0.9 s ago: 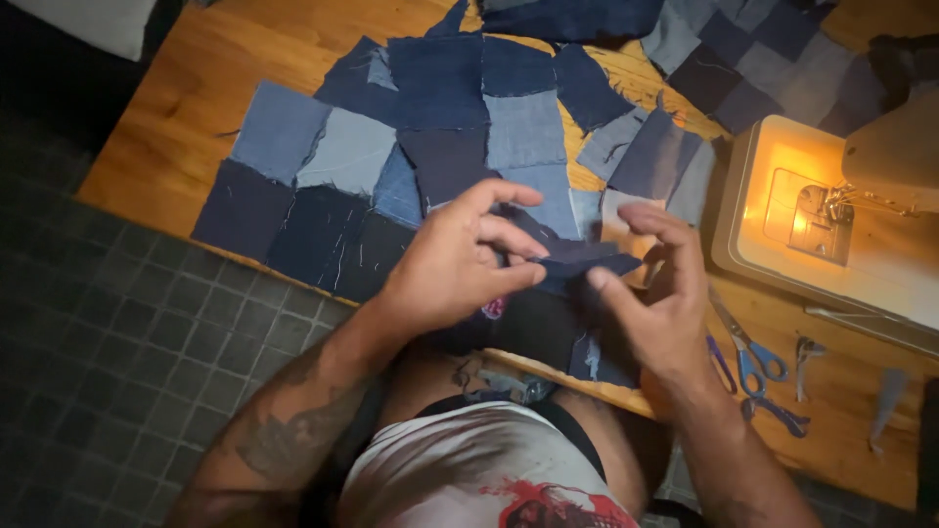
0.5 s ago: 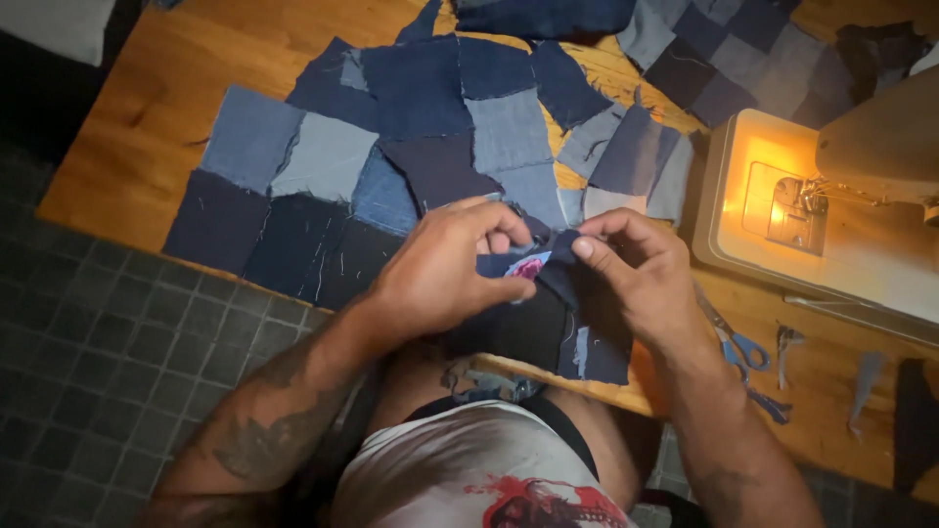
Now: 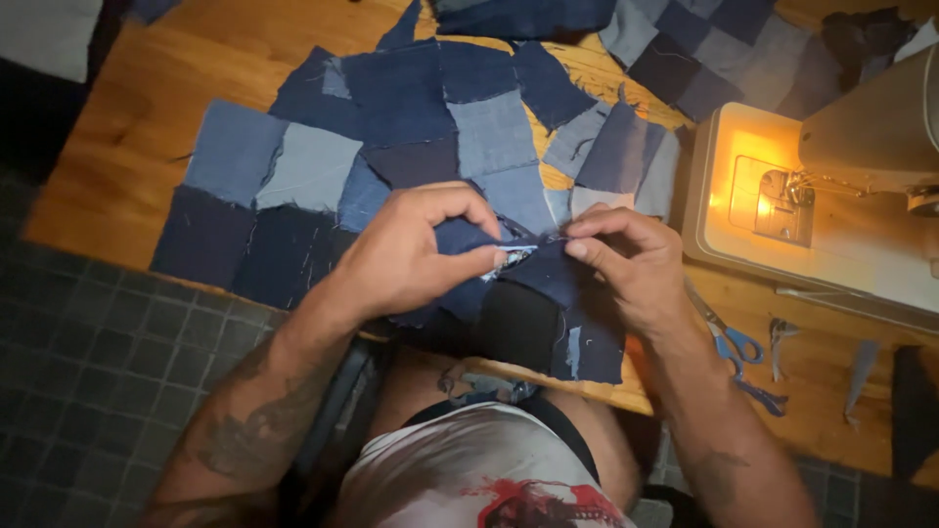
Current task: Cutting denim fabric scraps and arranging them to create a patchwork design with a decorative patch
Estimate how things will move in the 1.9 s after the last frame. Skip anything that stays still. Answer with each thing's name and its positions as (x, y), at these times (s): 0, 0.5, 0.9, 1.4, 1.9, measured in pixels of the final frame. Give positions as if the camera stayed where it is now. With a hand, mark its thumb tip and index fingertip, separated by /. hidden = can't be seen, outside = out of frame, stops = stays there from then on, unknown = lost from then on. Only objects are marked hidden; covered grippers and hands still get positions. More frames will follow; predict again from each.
left hand: (497, 256)/(497, 239) (493, 274)/(493, 270) (502, 271)/(492, 280) (500, 277)/(489, 284) (502, 280)/(489, 287)
right hand: (564, 247)/(572, 233) (553, 262)/(561, 251) (533, 276)/(545, 264) (535, 267)/(548, 252) (533, 267)/(548, 254)

